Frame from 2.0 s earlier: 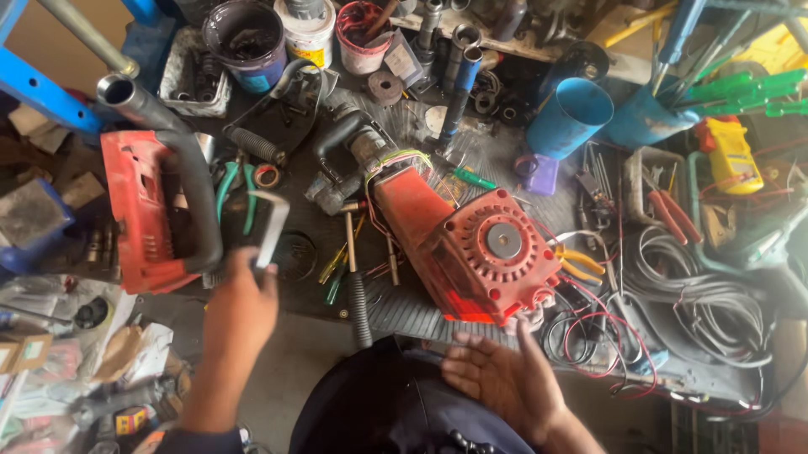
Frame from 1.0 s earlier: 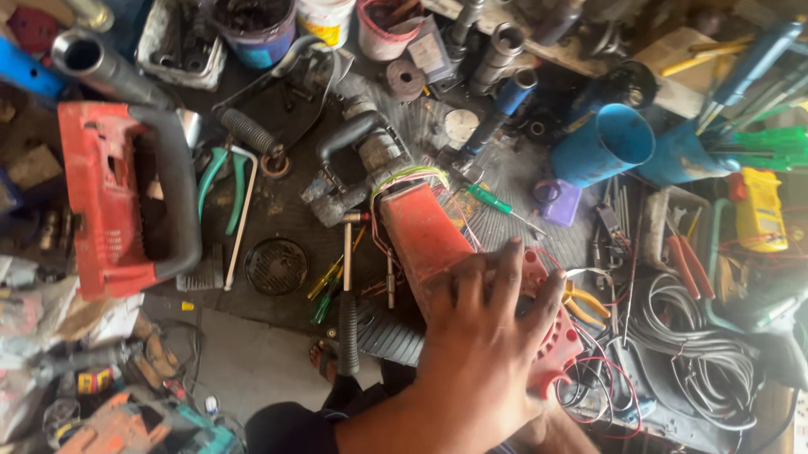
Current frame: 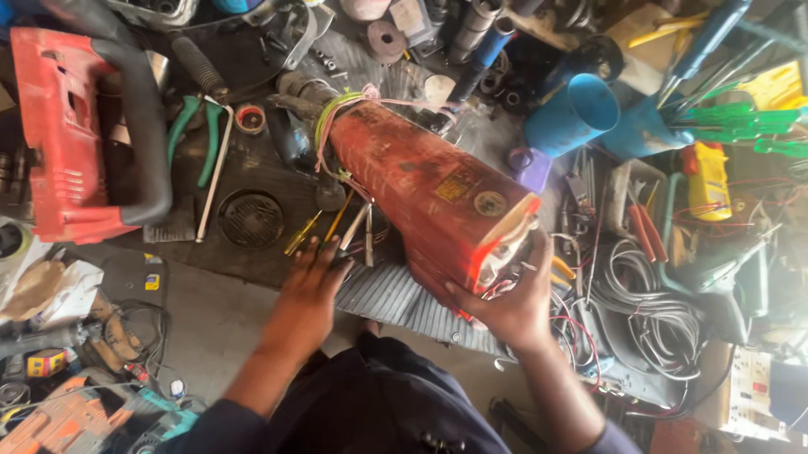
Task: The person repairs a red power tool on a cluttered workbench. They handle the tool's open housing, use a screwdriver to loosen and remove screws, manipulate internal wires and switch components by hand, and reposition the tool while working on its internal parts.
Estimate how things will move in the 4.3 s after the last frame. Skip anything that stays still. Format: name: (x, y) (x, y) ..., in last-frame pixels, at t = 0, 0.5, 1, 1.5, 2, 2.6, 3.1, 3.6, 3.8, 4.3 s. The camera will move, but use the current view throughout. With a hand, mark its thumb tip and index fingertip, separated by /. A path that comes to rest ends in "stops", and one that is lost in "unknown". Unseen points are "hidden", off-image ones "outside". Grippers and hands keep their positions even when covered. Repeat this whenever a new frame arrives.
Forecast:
red power tool body: (423, 192) (439, 207) (447, 205) stops
green-handled screwdriver: (476, 163) (476, 163) (476, 163) (476, 163) (476, 163) (476, 163) (476, 163) (476, 163) (472, 152) (552, 249)
black and grey trigger switch: hidden hidden hidden (560, 297) (544, 292) (546, 348) (518, 302) (522, 268) (524, 254) (524, 254)
left hand: (339, 279)/(357, 247) (401, 309)/(388, 245) (373, 349)/(383, 328) (498, 376)/(506, 357) (506, 385)/(509, 363) (500, 406)/(496, 357) (496, 401)/(499, 357) (260, 134)/(278, 72) (361, 227)/(335, 223) (468, 362)/(466, 340)
right hand: (453, 287)/(536, 227) (430, 294)/(529, 264) (467, 360)/(495, 331) (565, 310)/(576, 299) (540, 303)/(555, 291) (551, 384)/(526, 343) (493, 319)/(525, 283) (516, 232)/(544, 197) (512, 180)/(528, 138) (592, 282)/(620, 289)

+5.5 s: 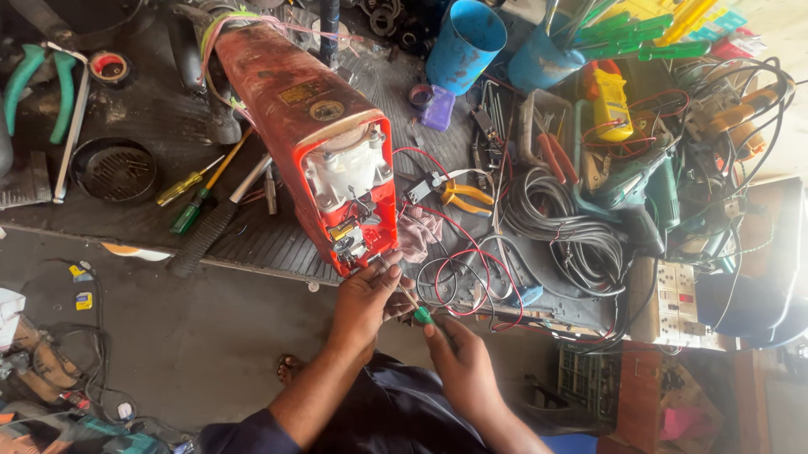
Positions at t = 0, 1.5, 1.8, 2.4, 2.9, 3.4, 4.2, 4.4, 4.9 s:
green-handled screwdriver: (420, 314) (419, 295) (422, 292) (428, 301) (428, 302) (412, 310) (419, 324) (423, 317) (406, 327)
left hand: (401, 259)/(407, 245) (330, 197)/(310, 142) (387, 283)/(409, 285) (392, 247)/(406, 261) (393, 247)/(409, 250) (405, 277)/(414, 283) (393, 285)/(402, 283) (394, 280)/(401, 280) (388, 283)/(395, 284)
right hand: (426, 329)/(424, 334) (423, 321)/(424, 294) (424, 303)/(425, 308) (432, 340)/(446, 332) (431, 328)/(432, 340) (424, 334)/(428, 324) (443, 337)/(427, 355) (446, 329)/(442, 347) (431, 351)/(436, 340)

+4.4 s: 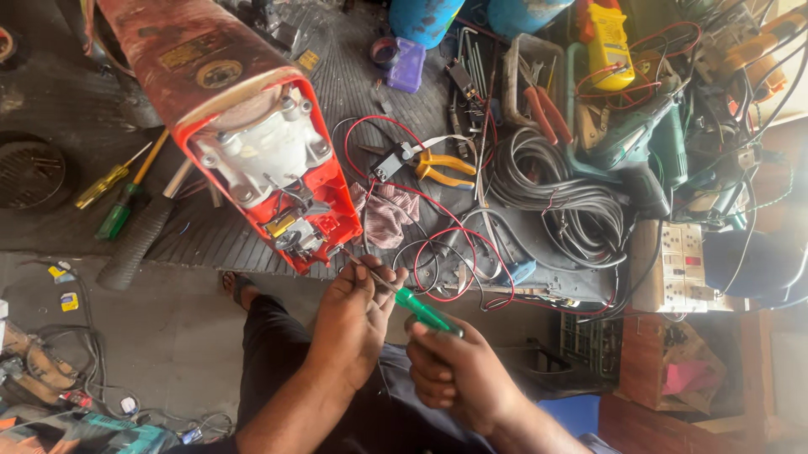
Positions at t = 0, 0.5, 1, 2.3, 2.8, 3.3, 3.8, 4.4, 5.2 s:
green-handled screwdriver: (408, 299) (401, 306) (399, 311) (402, 312) (402, 312) (402, 307) (399, 311) (393, 316) (358, 345)
left hand: (366, 266)/(374, 265) (359, 269)/(367, 270) (348, 271)/(364, 264) (354, 272)/(376, 273) (367, 274)/(372, 281) (358, 275)/(374, 267) (362, 275)/(369, 271) (365, 271)/(370, 276) (341, 285)/(344, 260)
right hand: (422, 322)/(418, 342) (409, 344)/(416, 330) (410, 341)/(417, 314) (411, 346)/(427, 332) (411, 338)/(408, 345) (419, 337)/(419, 306) (403, 349)/(415, 302) (400, 374)/(401, 326) (348, 258)/(342, 243)

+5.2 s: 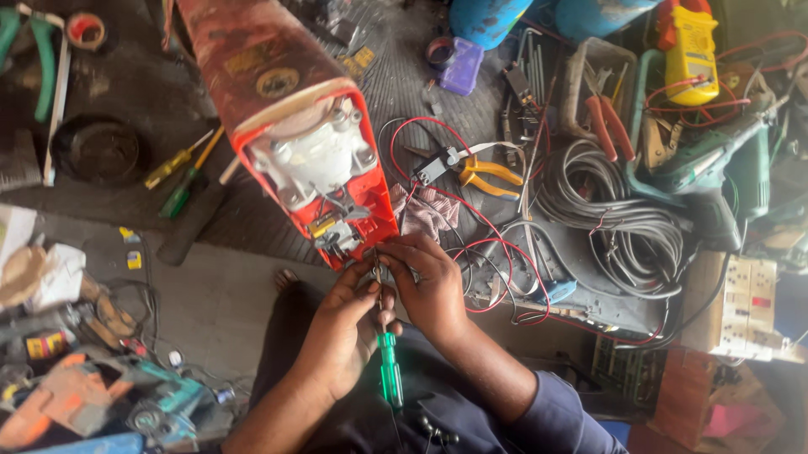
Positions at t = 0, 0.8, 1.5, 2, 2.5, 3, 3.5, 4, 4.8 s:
green-handled screwdriver: (388, 347) (337, 372) (228, 330) (131, 384) (294, 391) (252, 406) hidden hidden hidden
small metal cable clamp: hidden (373, 276) (377, 278) (410, 311) (352, 372) (287, 369) hidden hidden hidden
left hand: (377, 286)/(383, 261) (369, 274)/(369, 309) (179, 267)/(204, 299) (70, 394)/(107, 417) (322, 402)/(325, 386) (269, 387)/(273, 389) (226, 355)/(224, 354) (293, 362)/(292, 363) (310, 355)/(307, 351)
right hand: (386, 260)/(382, 244) (379, 269)/(381, 265) (377, 281)/(386, 274) (401, 308)/(408, 307) (333, 388)/(334, 381) (267, 386)/(269, 382) (234, 277)/(233, 269) (257, 255)/(259, 253) (263, 274)/(263, 265)

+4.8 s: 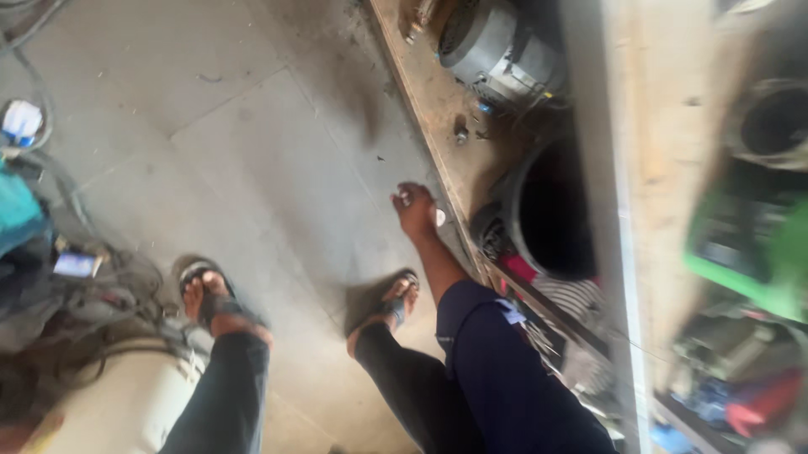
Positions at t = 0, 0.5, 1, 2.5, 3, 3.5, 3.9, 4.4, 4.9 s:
left hand: (376, 415)/(368, 394) (339, 382)/(335, 362) outside unknown
right hand: (379, 172)/(391, 157) (369, 147)/(371, 124) (296, 332)/(306, 326) unknown

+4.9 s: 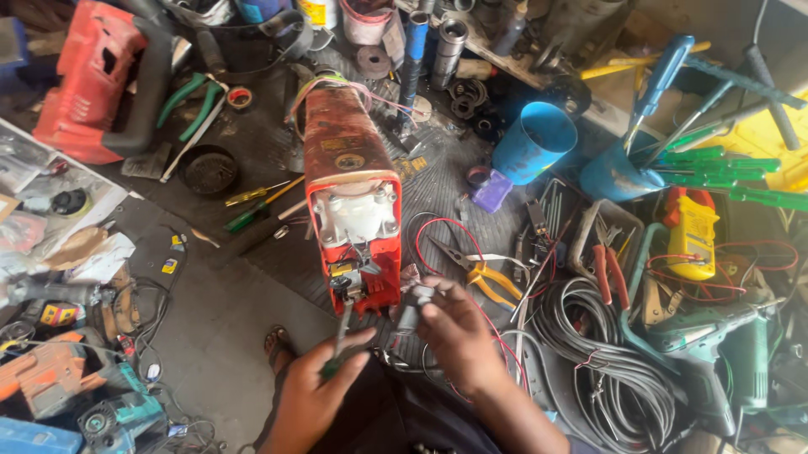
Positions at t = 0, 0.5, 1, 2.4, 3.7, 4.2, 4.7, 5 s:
green-handled screwdriver: (335, 357) (320, 328) (341, 303) (300, 282) (314, 301) (310, 307) (319, 307) (315, 301)
black and grey trigger switch: (412, 309) (398, 294) (391, 303) (409, 286) (405, 286) (402, 304) (398, 322) (400, 321)
left hand: (360, 357)/(364, 338) (349, 309)/(337, 295) (366, 277)/(358, 264) (337, 271)/(301, 264) (344, 290)/(344, 266) (332, 302)/(349, 269) (326, 308)/(351, 273) (334, 308)/(349, 277)
right hand: (426, 306)/(424, 281) (384, 318)/(403, 277) (377, 323)/(396, 286) (375, 278)/(380, 273) (386, 309)/(374, 276) (370, 301)/(366, 283) (391, 291)/(400, 296) (376, 302)/(381, 316)

